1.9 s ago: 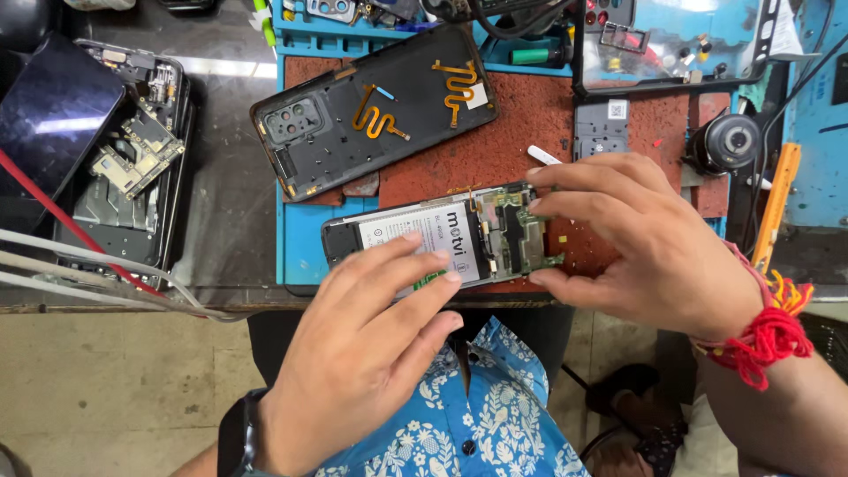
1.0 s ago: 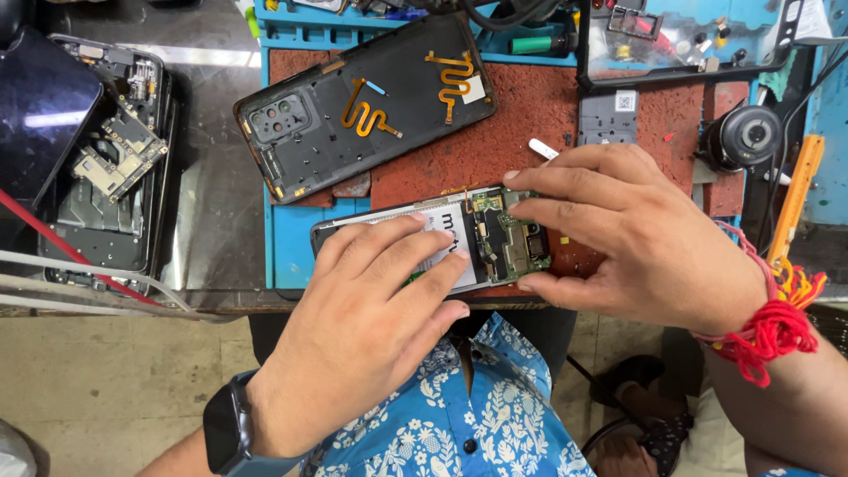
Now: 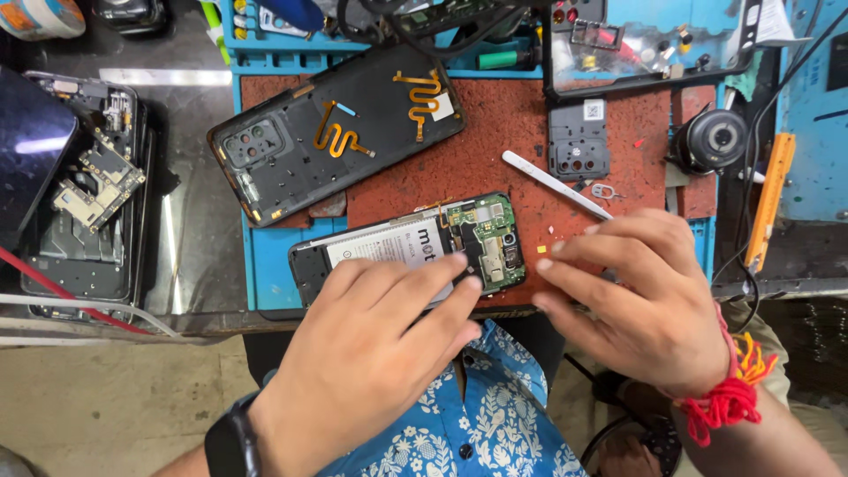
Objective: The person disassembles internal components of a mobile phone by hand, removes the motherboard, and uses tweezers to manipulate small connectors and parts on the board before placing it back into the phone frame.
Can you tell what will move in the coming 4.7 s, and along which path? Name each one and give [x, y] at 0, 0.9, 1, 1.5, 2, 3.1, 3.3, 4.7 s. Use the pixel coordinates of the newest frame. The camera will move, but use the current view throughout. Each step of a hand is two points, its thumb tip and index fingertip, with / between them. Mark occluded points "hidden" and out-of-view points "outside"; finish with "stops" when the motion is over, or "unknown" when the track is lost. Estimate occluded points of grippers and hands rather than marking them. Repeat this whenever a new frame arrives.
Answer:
silver tweezers: [563, 188] [563, 188] [563, 188] [563, 188] [563, 188] [563, 188] [577, 194] [499, 184]
left hand: [473, 340]/[474, 286] [445, 339]/[447, 263] [449, 337]/[454, 248] [450, 332]/[460, 241] [444, 332]/[458, 238] [453, 335]/[460, 237] [470, 324]/[468, 229] [496, 302]/[467, 201]
right hand: [540, 298]/[544, 266] [500, 302]/[494, 284] [499, 303]/[495, 284] [488, 314]/[496, 254] [488, 311]/[493, 256] [512, 290]/[524, 234] [517, 291]/[534, 233] [521, 228]/[518, 202]

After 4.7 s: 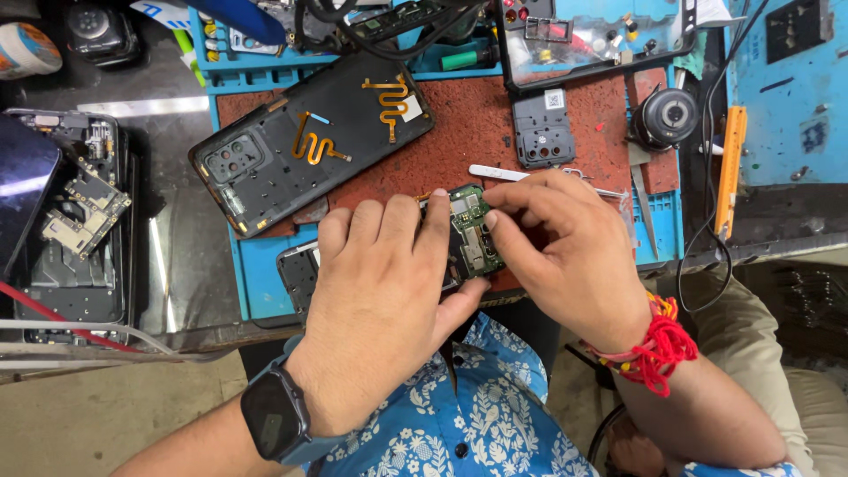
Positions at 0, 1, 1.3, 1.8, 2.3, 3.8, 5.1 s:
open phone frame with white battery: [391, 252] [387, 255] [388, 252] [386, 254] [387, 254] [327, 171] [323, 178]
green motherboard: [470, 233] [461, 243] [461, 240] [456, 242] [462, 242] [480, 257] [441, 271]
left hand: [479, 293]/[441, 198] [445, 309]/[420, 223] [445, 309]/[430, 233] [425, 312]/[410, 247] [422, 314]/[404, 248] [366, 232]/[323, 133] [450, 328]/[426, 233]
right hand: [497, 218]/[491, 195] [477, 282]/[459, 208] [478, 278]/[464, 205] [475, 259]/[472, 206] [490, 218]/[475, 208] [642, 52]/[648, 44] [512, 240]/[512, 223]

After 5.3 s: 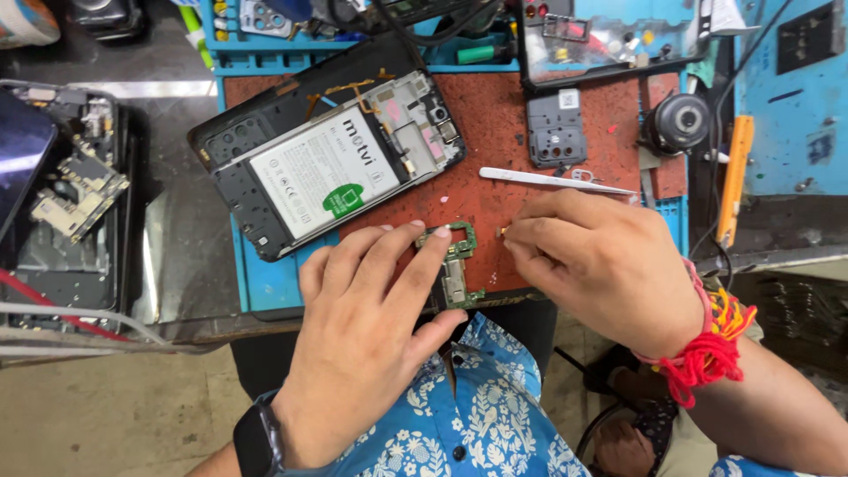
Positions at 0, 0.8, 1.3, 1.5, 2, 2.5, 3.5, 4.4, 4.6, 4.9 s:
small black square camera module: hidden hidden [638, 50] [597, 101] [492, 229] [500, 240] [499, 251] [502, 268] stops
left hand: [456, 322]/[443, 233] [446, 325]/[438, 238] [450, 329]/[434, 237] [458, 330]/[433, 248] [452, 323]/[428, 264] [461, 338]/[446, 270] [427, 304]/[420, 259] [425, 313]/[421, 269] stops
right hand: [514, 248]/[514, 235] [637, 63]/[642, 52] [648, 38]/[649, 35] [588, 154]/[582, 140] [507, 236]/[509, 218] [510, 258]/[513, 243] [523, 273]/[515, 258] [533, 284]/[522, 271] [530, 283]/[517, 269] [529, 293]/[515, 277]

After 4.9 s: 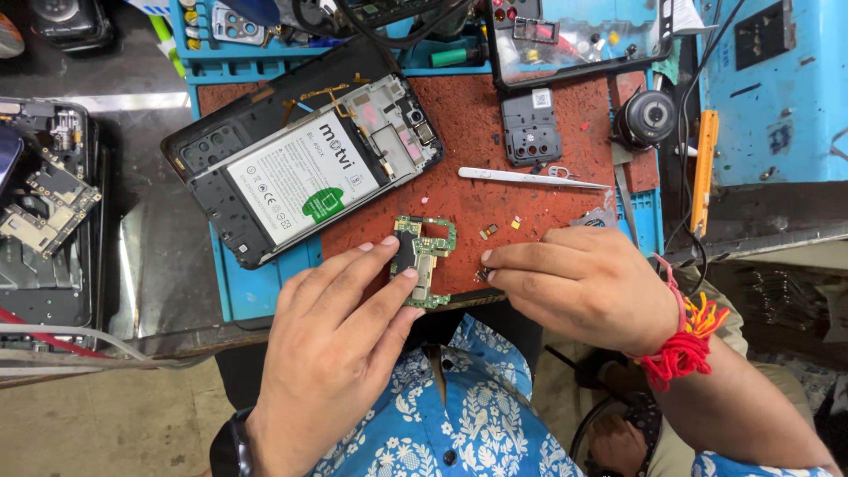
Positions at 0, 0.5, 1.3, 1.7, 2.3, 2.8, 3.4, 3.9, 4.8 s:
green motherboard: [421, 260] [420, 260] [396, 253] [416, 269] [422, 282] [432, 302] [434, 329] [446, 349] [459, 367]
tiny camera module with gold connector: [489, 231] [489, 231] [489, 231] [496, 234] [469, 253] hidden hidden hidden hidden
small black square camera module: [484, 273] [491, 257] stops
left hand: [412, 317]/[409, 274] [408, 316]/[406, 275] [365, 284]/[359, 259] [365, 266]/[383, 272] [414, 291]/[412, 259] [455, 311]/[455, 281] [461, 336]/[451, 315] [474, 360]/[463, 333] [481, 378]/[472, 354]
right hand: [514, 293]/[499, 277] [639, 81]/[644, 66] [508, 243]/[493, 221] [514, 245]/[506, 227] [479, 273]/[478, 257] [474, 294]/[470, 276] [491, 327]/[498, 292] [499, 340]/[504, 306] [507, 360]/[523, 323]

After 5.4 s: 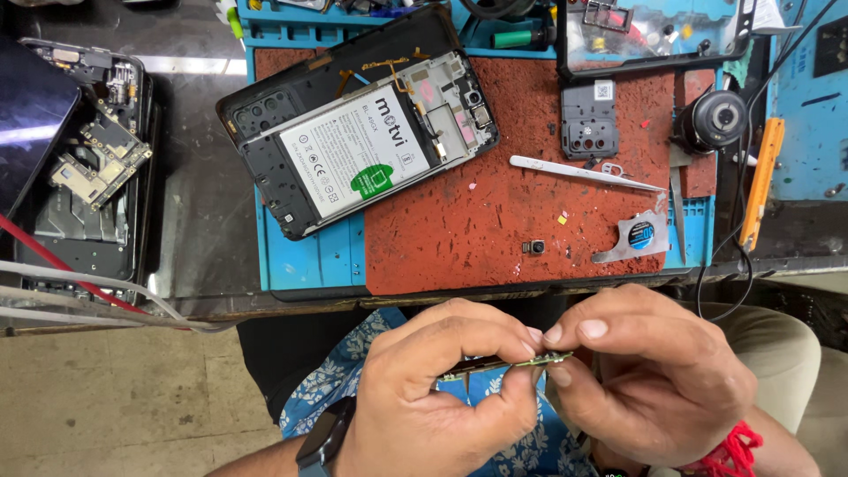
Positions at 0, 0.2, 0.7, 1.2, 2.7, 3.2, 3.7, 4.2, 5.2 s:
green motherboard: [505, 364] [504, 366] [503, 367] [514, 359] [539, 404] [548, 404] [554, 401] [552, 403] [454, 268]
left hand: [529, 374]/[523, 351] [533, 376]/[523, 355] [529, 377]/[524, 355] [531, 371]/[528, 341] [553, 422]/[558, 362] [559, 428]/[563, 362] [577, 449]/[567, 362] [541, 427]/[559, 371] [427, 308]/[464, 264]
right hand: [557, 358]/[599, 316] [557, 360]/[596, 319] [554, 363]/[583, 324] [557, 356]/[563, 312] [588, 363]/[577, 315] [590, 357]/[568, 320] [588, 355]/[566, 328] [572, 360]/[558, 329] [546, 265]/[550, 234]

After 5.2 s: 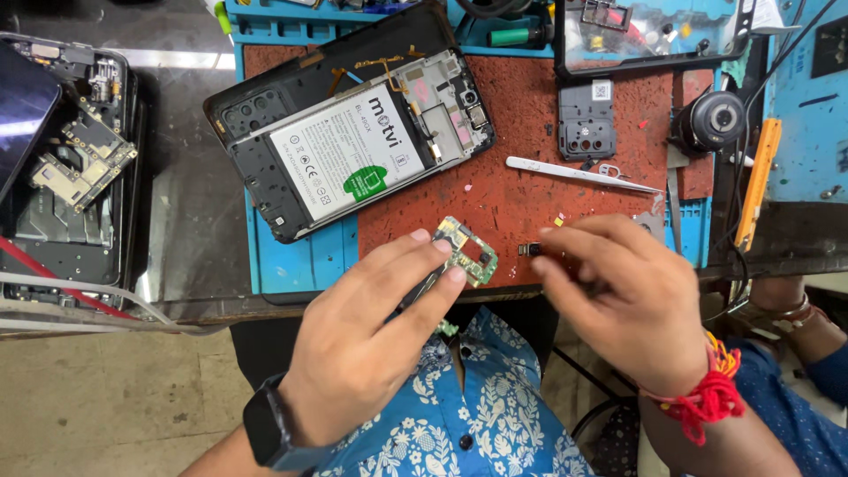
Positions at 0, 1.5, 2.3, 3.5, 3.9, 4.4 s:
green motherboard: [448, 270] [454, 270] [473, 310] [495, 290] [457, 253] [451, 252]
small black square camera module: [530, 249] [538, 270] [527, 301] [518, 278] [482, 241] [479, 237]
left hand: [420, 311]/[457, 267] [454, 281]/[447, 257] [498, 327]/[490, 299] [477, 315]/[493, 286] [435, 298]/[457, 258] [431, 301]/[445, 247]
right hand: [541, 266]/[546, 235] [541, 280]/[557, 270] [530, 324]/[571, 308] [535, 281]/[546, 278] [661, 127]/[669, 125] [717, 46]/[723, 36]

